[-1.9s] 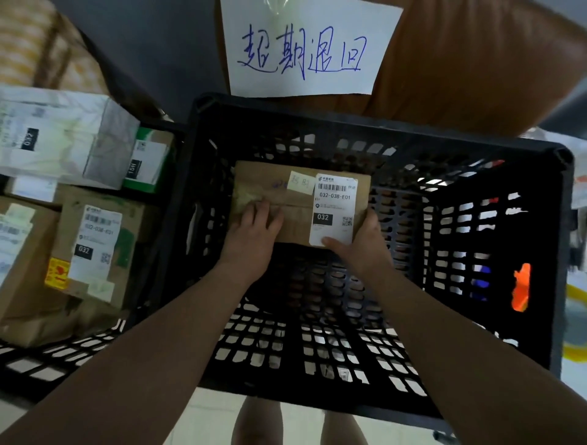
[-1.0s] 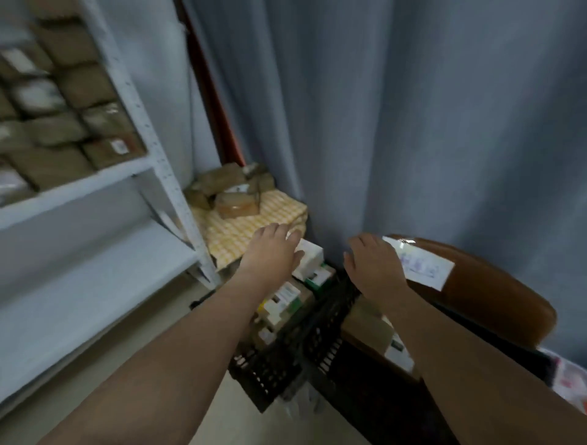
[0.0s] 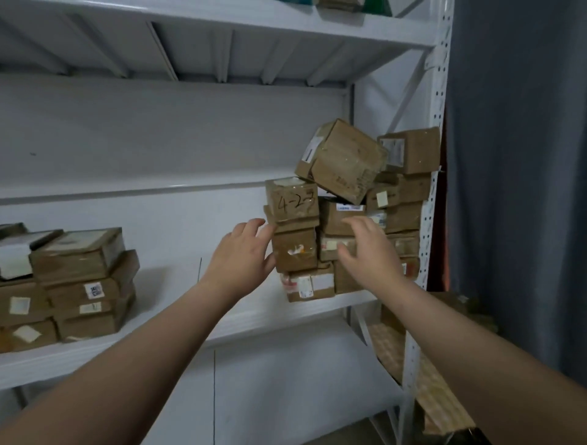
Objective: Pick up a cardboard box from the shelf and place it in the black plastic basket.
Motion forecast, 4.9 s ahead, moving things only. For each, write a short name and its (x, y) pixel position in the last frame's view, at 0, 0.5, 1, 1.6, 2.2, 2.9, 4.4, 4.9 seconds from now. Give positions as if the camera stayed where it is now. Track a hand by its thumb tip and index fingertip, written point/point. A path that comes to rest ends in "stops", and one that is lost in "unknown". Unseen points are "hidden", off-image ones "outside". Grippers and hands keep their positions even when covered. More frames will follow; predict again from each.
large cardboard box with 032 label and yellow note: (341, 161) (350, 162) (351, 141) (340, 96) (309, 114) (371, 151) hidden hidden
left hand: (275, 249)/(273, 221) (336, 156)/(320, 125) (336, 120)/(336, 109) (319, 116)/(307, 118) (288, 127)/(280, 111) (320, 152)/(321, 132) outside unknown
right hand: (338, 240)/(341, 217) (367, 150)/(390, 131) (383, 115)/(382, 126) (383, 116)/(381, 103) (331, 123)/(347, 97) (401, 163)/(434, 136) unknown

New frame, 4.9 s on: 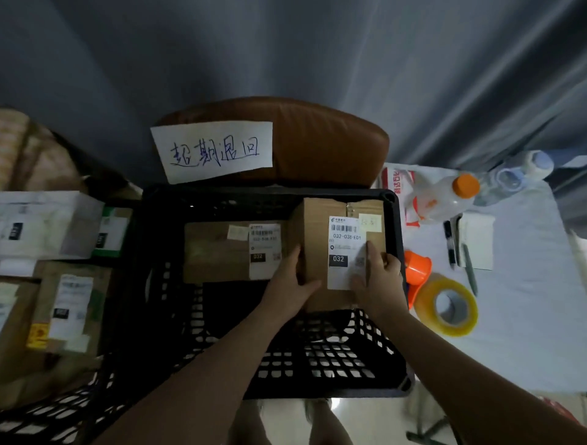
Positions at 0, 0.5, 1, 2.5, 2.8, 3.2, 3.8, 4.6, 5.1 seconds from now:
large cardboard box with 032 label and yellow note: (339, 252) (337, 248) (321, 252) hidden hidden hidden hidden hidden hidden
left hand: (321, 279)/(298, 241) (310, 275)/(295, 239) (294, 274)/(295, 241) unknown
right hand: (356, 270)/(372, 239) (323, 292)/(355, 243) (315, 283)/(334, 243) unknown

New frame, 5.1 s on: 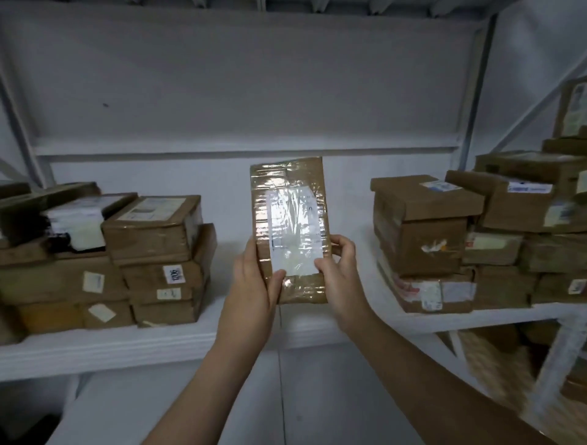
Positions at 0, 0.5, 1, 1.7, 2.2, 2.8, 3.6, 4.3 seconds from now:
taped cardboard box marked 4-2-3: (291, 229) (239, 286) (229, 278) (235, 289) stops
flat cardboard box with blue and white label: (427, 195) (427, 195) (427, 195) (427, 195) (427, 188) (372, 202) (326, 228) (306, 261)
left hand: (282, 268)/(266, 235) (223, 342)/(235, 311) (225, 319)/(235, 295) (404, 235)/(384, 209) (420, 188)/(407, 187) (320, 181)/(325, 182) (284, 260)/(266, 223) (266, 266)/(249, 239)
right hand: (316, 255)/(323, 237) (250, 308)/(260, 280) (247, 304)/(253, 277) (461, 241)/(468, 220) (474, 204)/(477, 197) (421, 216)/(429, 180) (369, 238)/(385, 216) (364, 234)/(355, 231)

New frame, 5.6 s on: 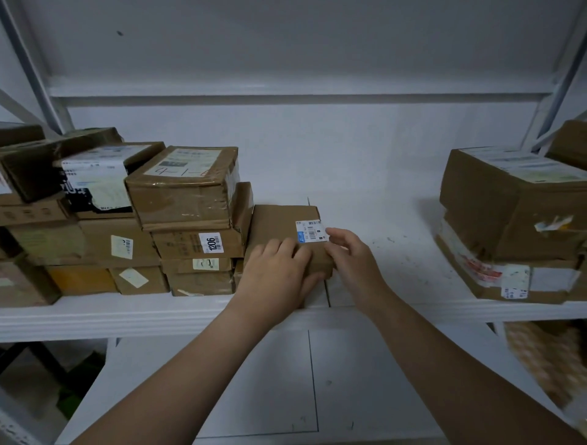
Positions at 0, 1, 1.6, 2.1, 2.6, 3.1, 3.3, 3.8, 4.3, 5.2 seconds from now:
cardboard box with large 502-602 label: (518, 204) (544, 198) outside outside outside outside outside hidden hidden hidden
left hand: (321, 269)/(305, 251) (550, 206)/(537, 174) (543, 224)/(538, 176) (553, 199)/(538, 174) (500, 211)/(513, 187) (579, 339)/(566, 298) outside unknown
right hand: (326, 242)/(322, 228) outside outside outside outside outside outside unknown

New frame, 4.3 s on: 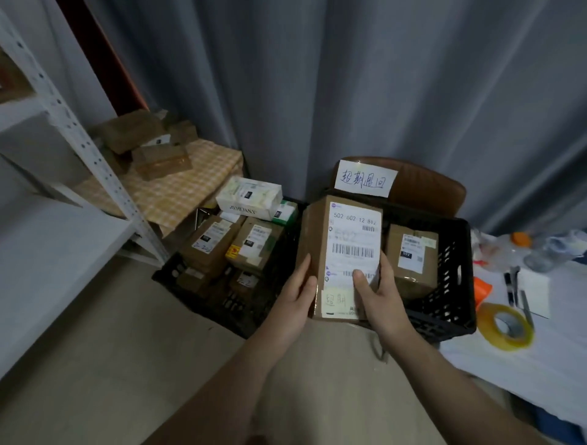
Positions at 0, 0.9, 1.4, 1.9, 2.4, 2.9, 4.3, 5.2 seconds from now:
cardboard box with large 502-602 label: (342, 259) (360, 219) (328, 264) (327, 270) (334, 270) stops
left hand: (314, 273)/(308, 249) (314, 216)/(313, 210) (301, 253)/(296, 245) (303, 253)/(293, 248) (289, 237)/(278, 228) (70, 215)/(55, 204) outside unknown
right hand: (352, 272)/(367, 246) (367, 250)/(370, 207) (334, 287)/(327, 260) (335, 277)/(326, 263) (320, 225)/(314, 213) (144, 179)/(147, 180) outside outside

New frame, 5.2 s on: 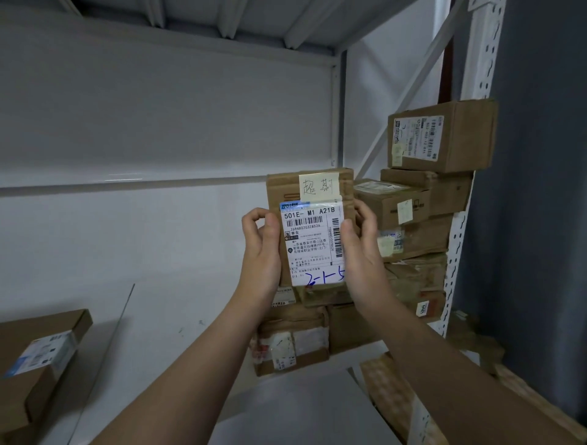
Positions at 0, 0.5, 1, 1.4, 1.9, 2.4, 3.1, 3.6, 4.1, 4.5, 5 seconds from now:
small cardboard box marked 2-1-5: (312, 228) (334, 256) (325, 388) outside outside hidden outside outside outside outside outside
left hand: (273, 210)/(277, 216) (279, 224)/(283, 233) (273, 325)/(277, 333) outside outside outside outside outside outside outside outside
right hand: (342, 219)/(344, 198) (353, 238)/(361, 221) (367, 364)/(371, 346) outside outside unknown

